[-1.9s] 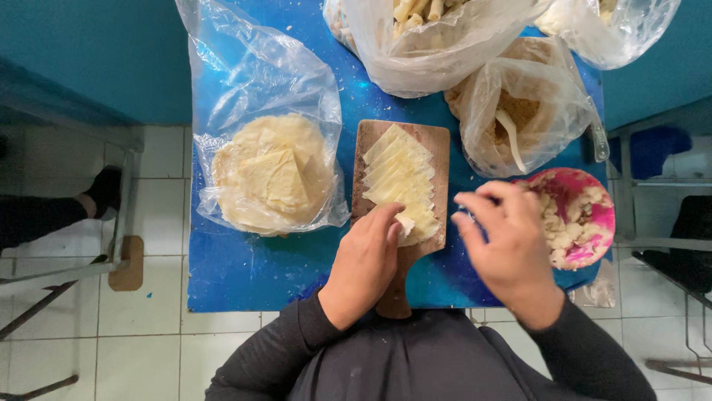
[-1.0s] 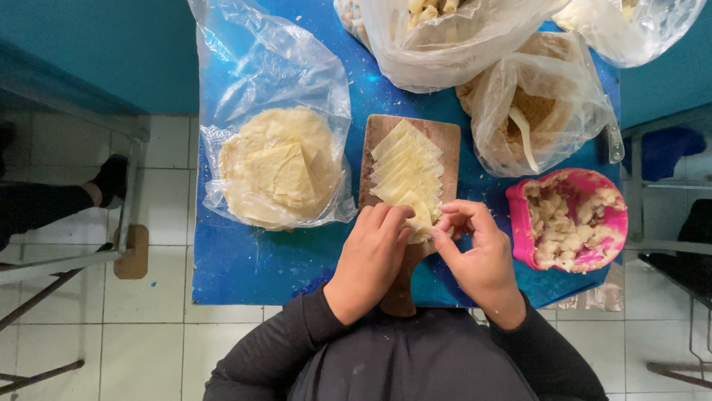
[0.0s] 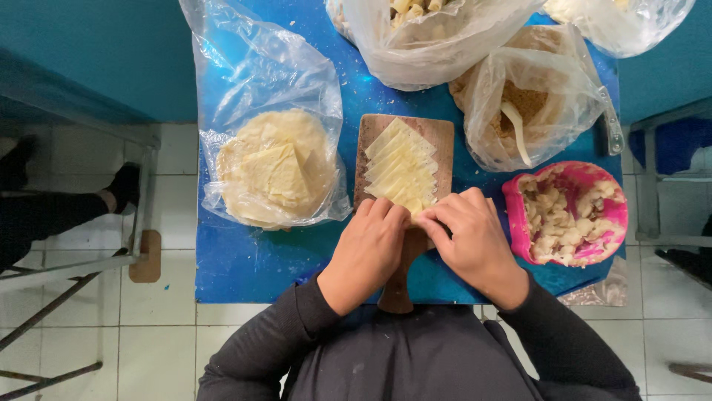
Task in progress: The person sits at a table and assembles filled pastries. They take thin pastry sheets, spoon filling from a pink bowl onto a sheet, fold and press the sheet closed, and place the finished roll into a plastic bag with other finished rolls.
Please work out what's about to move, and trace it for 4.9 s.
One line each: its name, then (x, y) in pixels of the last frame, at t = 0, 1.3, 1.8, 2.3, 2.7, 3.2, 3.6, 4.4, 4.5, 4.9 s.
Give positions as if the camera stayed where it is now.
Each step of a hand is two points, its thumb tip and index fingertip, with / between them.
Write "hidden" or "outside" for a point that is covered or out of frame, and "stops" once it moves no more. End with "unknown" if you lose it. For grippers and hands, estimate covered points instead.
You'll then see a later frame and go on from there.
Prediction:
cream plastic spoon: (517, 128) (517, 128) (517, 128) (517, 128) (513, 124) (509, 118) (520, 114) (532, 151) (489, 175) (430, 197)
thin pastry wrapper: (414, 221) (402, 206) (400, 199) (394, 187) (463, 119) hidden hidden hidden hidden hidden
left hand: (402, 229)/(403, 219) (381, 218)/(394, 207) (384, 215)/(390, 204) (383, 202)/(383, 187) (382, 201)/(379, 191) (380, 204)/(375, 198) (383, 208)/(373, 202) (382, 212)/(370, 207) (381, 212)/(371, 208) (386, 211)/(381, 200)
right hand: (424, 223)/(428, 219) (411, 209)/(409, 205) (412, 206)/(408, 196) (412, 205)/(402, 183) (470, 135)/(478, 122) (504, 121)/(525, 108) (528, 144)/(538, 128) (581, 151)/(569, 148) (532, 175)/(521, 171) (459, 210)/(454, 201)

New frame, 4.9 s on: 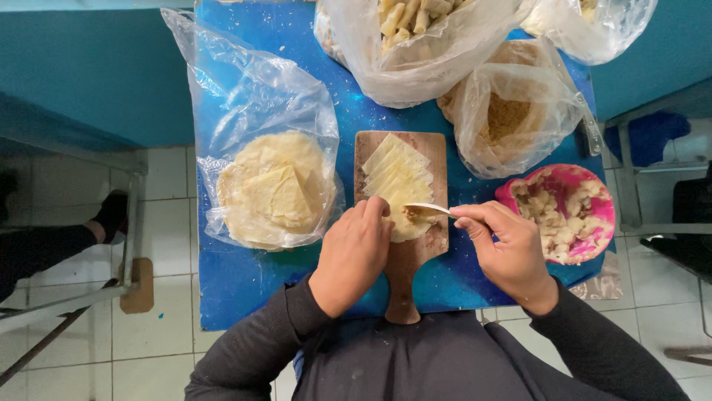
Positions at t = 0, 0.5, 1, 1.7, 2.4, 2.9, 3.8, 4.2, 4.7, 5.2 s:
cream plastic spoon: (432, 208) (448, 204) (518, 130) stops
thin pastry wrapper: (407, 221) (412, 221) (413, 217) (407, 218) (410, 220) (405, 217) (402, 212) (398, 207) (391, 198) (414, 151)
left hand: (390, 225)/(384, 214) (396, 228)/(400, 207) (402, 225)/(402, 203) (397, 229)/(401, 204) (399, 237)/(399, 223) (393, 222)/(399, 212) (386, 220)/(395, 210) (390, 215)/(392, 207) (380, 210)/(385, 192) (383, 209)/(378, 196)
right hand: (461, 219)/(456, 210) (487, 200)/(474, 197) (532, 160)/(552, 130) (421, 232)/(426, 222) (419, 218)/(418, 215) (416, 218)/(413, 213) (413, 215)/(409, 209) (408, 210)/(408, 202) (411, 208)/(398, 190) (424, 163)/(423, 155)

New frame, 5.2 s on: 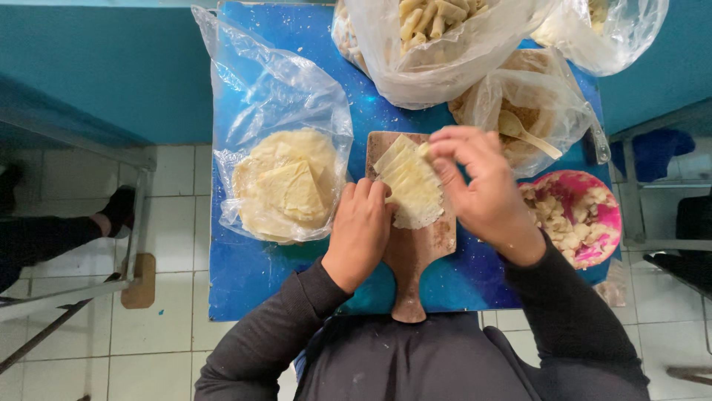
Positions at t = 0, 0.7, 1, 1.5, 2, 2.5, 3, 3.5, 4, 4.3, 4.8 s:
cream plastic spoon: (525, 135) (525, 134) (525, 128) (540, 126) (447, 199) (439, 200) (526, 139) stops
left hand: (391, 208)/(387, 195) (391, 207)/(385, 199) (393, 207)/(390, 201) (396, 207)/(391, 189) (393, 212)/(394, 188) (399, 208)/(400, 187) (406, 206)/(405, 178) (404, 213)/(410, 191) (405, 209)/(406, 201) (400, 216)/(410, 207) (399, 218)/(408, 205)
right hand: (435, 162)/(434, 155) (526, 153)/(550, 143) (539, 143)/(541, 128) (580, 132)/(572, 130) (483, 206)/(476, 196) (481, 213)/(474, 202) (545, 156)/(548, 140) (434, 212)/(439, 208) (432, 208)/(430, 193) (420, 211)/(420, 199) (420, 206)/(423, 206)

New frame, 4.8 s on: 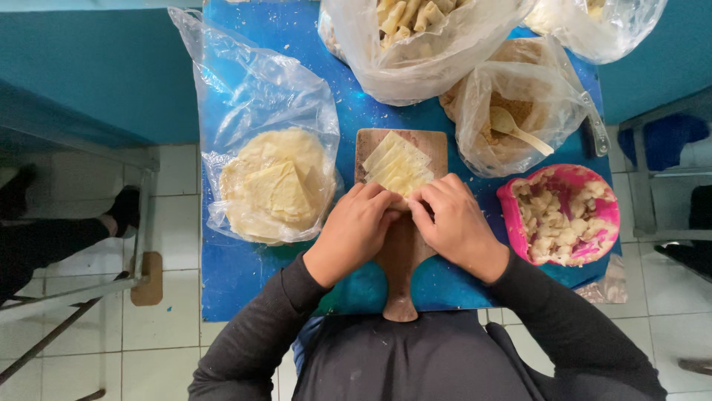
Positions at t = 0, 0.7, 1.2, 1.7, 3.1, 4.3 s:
thin pastry wrapper: (402, 205) (398, 199) (398, 196) (400, 196) (397, 193) (407, 180)
left hand: (391, 216)/(399, 203) (393, 207)/(392, 201) (387, 198)/(392, 195) (386, 204)/(393, 197) (389, 194)/(390, 192) (403, 188)/(406, 167)
right hand: (412, 204)/(415, 203) (412, 205)/(405, 199) (409, 197)/(403, 192) (409, 201)/(404, 195) (405, 193)/(401, 190) (424, 179)/(417, 169)

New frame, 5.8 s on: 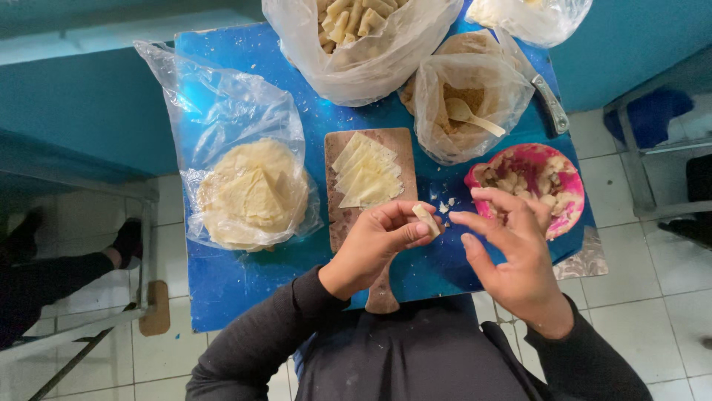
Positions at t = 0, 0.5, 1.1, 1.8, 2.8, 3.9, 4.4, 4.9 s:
cream plastic spoon: (473, 118) (473, 118) (477, 114) (483, 110) (394, 179) (462, 122) stops
left hand: (422, 226)/(431, 211) (419, 226)/(427, 211) outside (403, 220)/(403, 200) (358, 197)/(347, 180) (367, 197)/(351, 160) (368, 200)/(360, 164) (367, 204)/(376, 193)
right hand: (468, 242)/(458, 219) (468, 243)/(436, 221) (492, 123)/(508, 109) (512, 105)/(509, 106) (430, 191)/(419, 179) (401, 191)/(409, 186) (396, 188)/(405, 178) (402, 185)/(394, 176)

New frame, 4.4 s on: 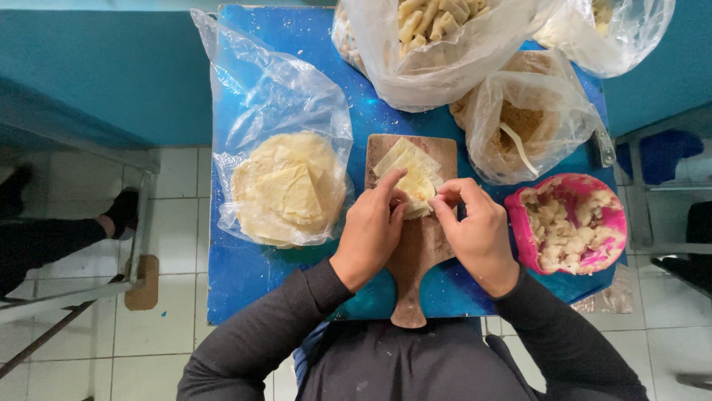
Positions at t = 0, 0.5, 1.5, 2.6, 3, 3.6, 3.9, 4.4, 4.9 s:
cream plastic spoon: (516, 144) (516, 144) (516, 144) (516, 144) (516, 144) (516, 144) (516, 144) (516, 144) (519, 118)
thin pastry wrapper: (415, 196) (420, 200) (415, 197) (414, 199) (413, 195) (403, 185) (406, 173) (411, 194) hidden
left hand: (402, 208)/(402, 171) (401, 212)/(413, 202) (404, 200)/(404, 191) (399, 207)/(400, 201) (388, 201)/(397, 194) (384, 194)/(395, 179) (382, 184)/(388, 156) (415, 192)/(413, 175) outside
right hand: (435, 201)/(446, 192) (441, 199)/(435, 188) (423, 192)/(429, 193) (416, 203)/(413, 199) (416, 193)/(413, 192) (416, 196)/(403, 180) (419, 178)/(411, 163) (476, 189)/(484, 173) (521, 131)/(526, 115)

